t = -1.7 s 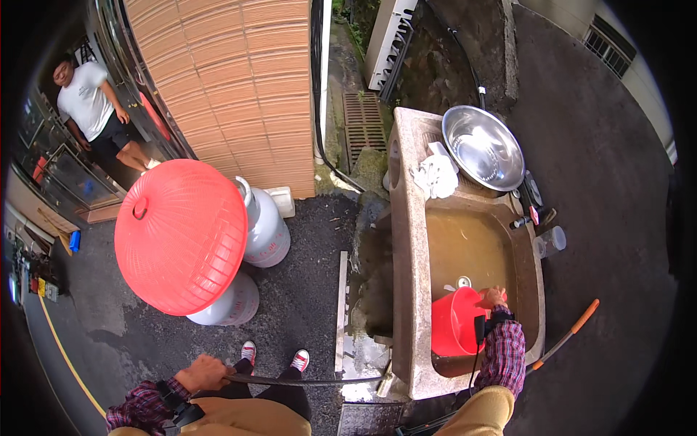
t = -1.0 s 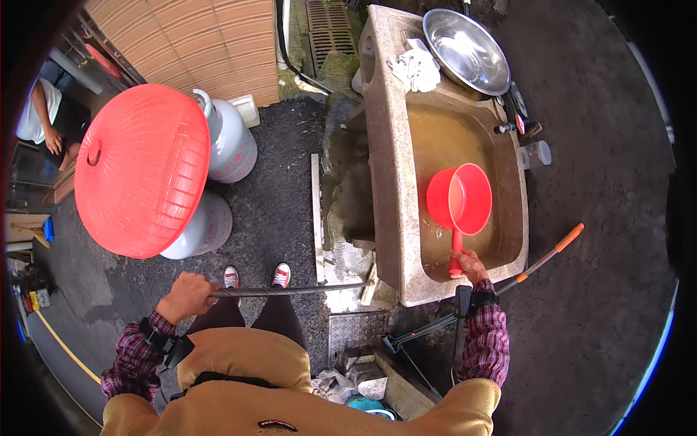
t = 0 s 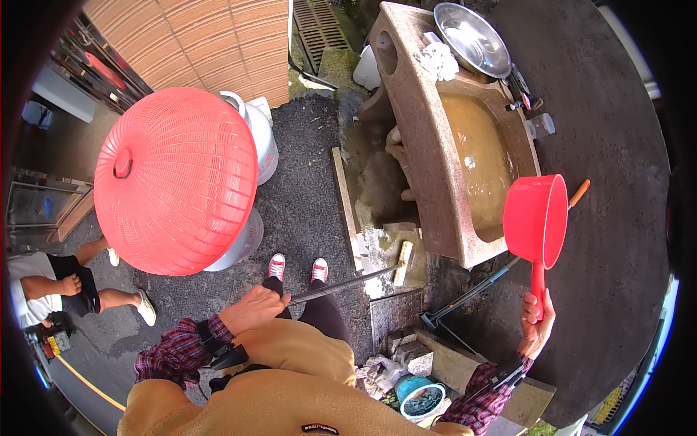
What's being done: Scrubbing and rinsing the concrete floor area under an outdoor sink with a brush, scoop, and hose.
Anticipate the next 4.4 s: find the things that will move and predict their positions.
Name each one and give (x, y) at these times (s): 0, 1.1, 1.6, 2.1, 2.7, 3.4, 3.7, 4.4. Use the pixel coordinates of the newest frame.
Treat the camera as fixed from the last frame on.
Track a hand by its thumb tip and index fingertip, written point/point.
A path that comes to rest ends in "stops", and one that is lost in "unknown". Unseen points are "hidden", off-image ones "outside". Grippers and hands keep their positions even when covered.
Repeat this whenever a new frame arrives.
red plastic water scoop: (536, 227) (353, 193) (370, 255) (378, 264) (402, 276) (527, 198) (478, 191) (487, 171)
long-handled scrub brush: (330, 289) (299, 298) (291, 301) (293, 299) (304, 299) (314, 302) (314, 304) (352, 294)
left hand: (270, 312)/(284, 295) (214, 335)/(226, 319) (212, 332)/(223, 319) (207, 325)/(219, 312) (209, 325)/(223, 312) (216, 336)/(228, 322) (217, 344)/(227, 328) (280, 326)/(297, 313)
right hand: (548, 290)/(536, 284) (348, 210)/(349, 209) (365, 271)/(365, 272) (374, 286)/(375, 285) (379, 309)/(397, 303) (513, 240)/(527, 235) (482, 233)/(493, 225) (462, 231)/(474, 228)

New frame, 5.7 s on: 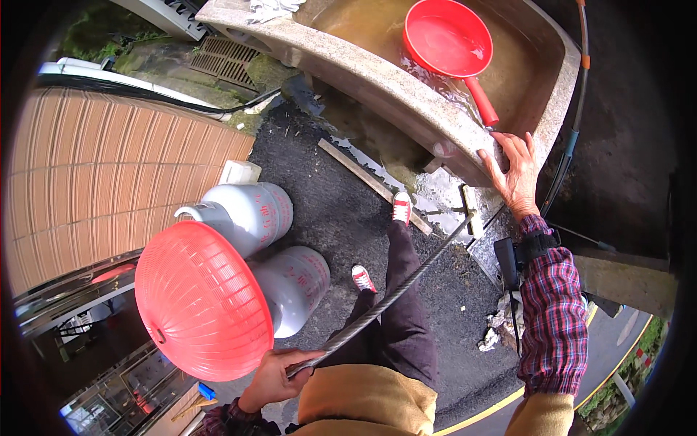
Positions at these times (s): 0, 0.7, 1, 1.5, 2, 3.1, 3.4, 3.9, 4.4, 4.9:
long-handled scrub brush: (390, 299) (382, 302) (383, 309) (410, 345) (439, 363) (417, 322) (379, 315) (417, 318) (392, 324) (429, 351)
left hand: (308, 372)/(321, 354) (305, 372)/(317, 354) (316, 380)/(319, 361) (359, 418)/(353, 404) outside outside (424, 414)/(430, 414) outside (428, 424)/(427, 428) outside
right hand: (485, 154)/(497, 136) (488, 155)/(500, 139) (483, 148)/(495, 132) (527, 166)/(531, 150) (443, 331)/(435, 347) (419, 337)/(427, 339) (371, 302)/(380, 303) (416, 338)/(425, 337) (383, 316)/(392, 317) (421, 363)/(427, 363)

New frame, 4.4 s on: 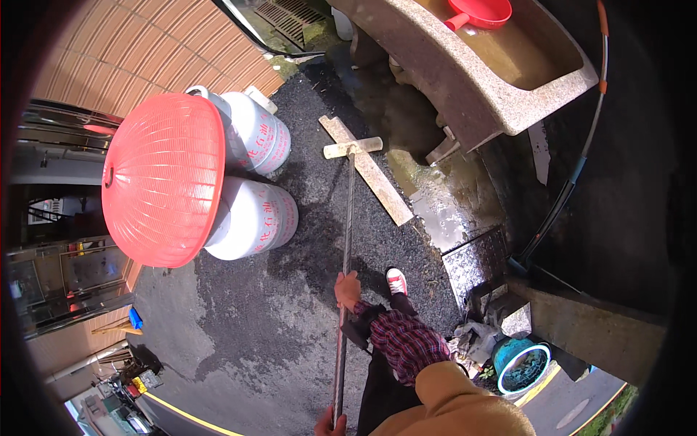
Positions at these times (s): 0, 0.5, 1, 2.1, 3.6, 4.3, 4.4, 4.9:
long-handled scrub brush: (345, 278) (373, 333) (346, 244) (311, 205) (374, 277) (367, 258) (368, 281) (393, 259)
left hand: (341, 418)/(339, 423) outside (347, 373)/(349, 376) (264, 414)/(246, 386) outside/(284, 426) (323, 397)/(329, 398) (309, 417)/(318, 416) (374, 397)/(373, 389)
right hand: (339, 272)/(348, 279) (359, 346)/(365, 351) (332, 219)/(337, 226) (283, 189)/(285, 196) (362, 284)/(358, 296) (362, 259)/(366, 265) (357, 290)/(361, 294) (384, 261)/(389, 264)

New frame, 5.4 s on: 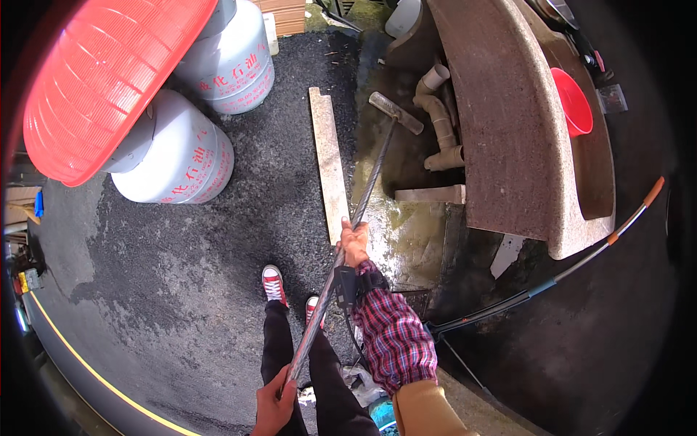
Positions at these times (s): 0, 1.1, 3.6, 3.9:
long-handled scrub brush: (341, 256) (338, 176) (252, 226) (255, 182)
left hand: (296, 389)/(294, 375) (244, 297)/(243, 291) (109, 356)/(111, 342) (128, 332)/(134, 324)
right hand: (347, 224)/(355, 233) (334, 174)/(340, 176) (229, 230)/(238, 234) (257, 187)/(264, 193)

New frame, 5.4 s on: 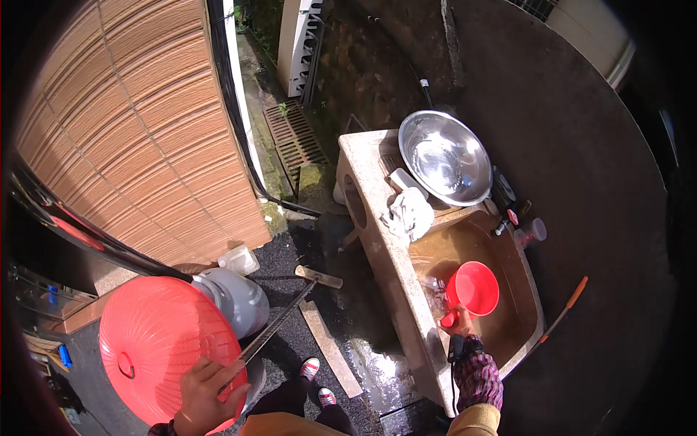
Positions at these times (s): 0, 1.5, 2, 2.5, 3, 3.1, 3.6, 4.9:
red plastic water scoop: (470, 291) outside (381, 423) (369, 405) outside outside (372, 375) (499, 429)
long-handled scrub brush: (272, 327) (291, 383) (312, 397) (277, 412) (261, 412) (261, 413) (299, 399) (282, 405)
left hand: (244, 393)/(241, 372) (282, 349)/(293, 342) (244, 392)/(252, 378) (240, 396)/(247, 390) (231, 395)/(237, 393) (230, 398)/(238, 394) (235, 401)/(243, 391) (251, 391)/(258, 386)
right hand: (454, 310)/(454, 308) outside (370, 411)/(378, 406) (356, 418)/(352, 413) outside outside (384, 379)/(383, 380) outside

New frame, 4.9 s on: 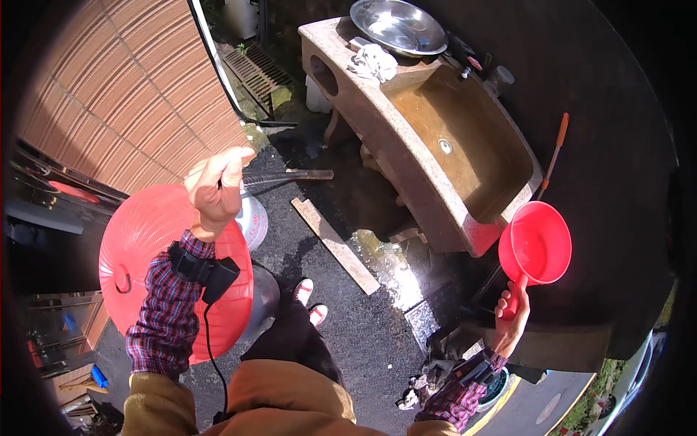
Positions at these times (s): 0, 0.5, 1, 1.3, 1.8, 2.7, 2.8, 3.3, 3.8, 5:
red plastic water scoop: (534, 249) (491, 169) (477, 163) (477, 187) (369, 271) (370, 254) (362, 258) (335, 258) (384, 217) (393, 294)
long-handled scrub brush: (272, 177) (276, 125) (273, 149) (270, 179) (263, 180) (246, 154) (239, 155) (222, 158) (223, 149) (207, 153)
left hand: (236, 155)/(245, 149) (241, 127)/(250, 124) (207, 140)/(216, 127) (207, 153)/(217, 142) (210, 156)/(220, 141) (177, 126)/(193, 106) (172, 127)/(190, 107) (145, 151)/(164, 130) (149, 154)/(165, 136) (155, 176)/(167, 164)
right hand: (523, 285)/(512, 282) (476, 189)/(485, 189) (496, 191)/(487, 189) (499, 250)/(483, 240) (377, 311)/(371, 302) (378, 279)/(371, 275) (369, 283)/(363, 279) (351, 275)/(344, 273) (378, 210)/(377, 213) (375, 289)/(385, 292)

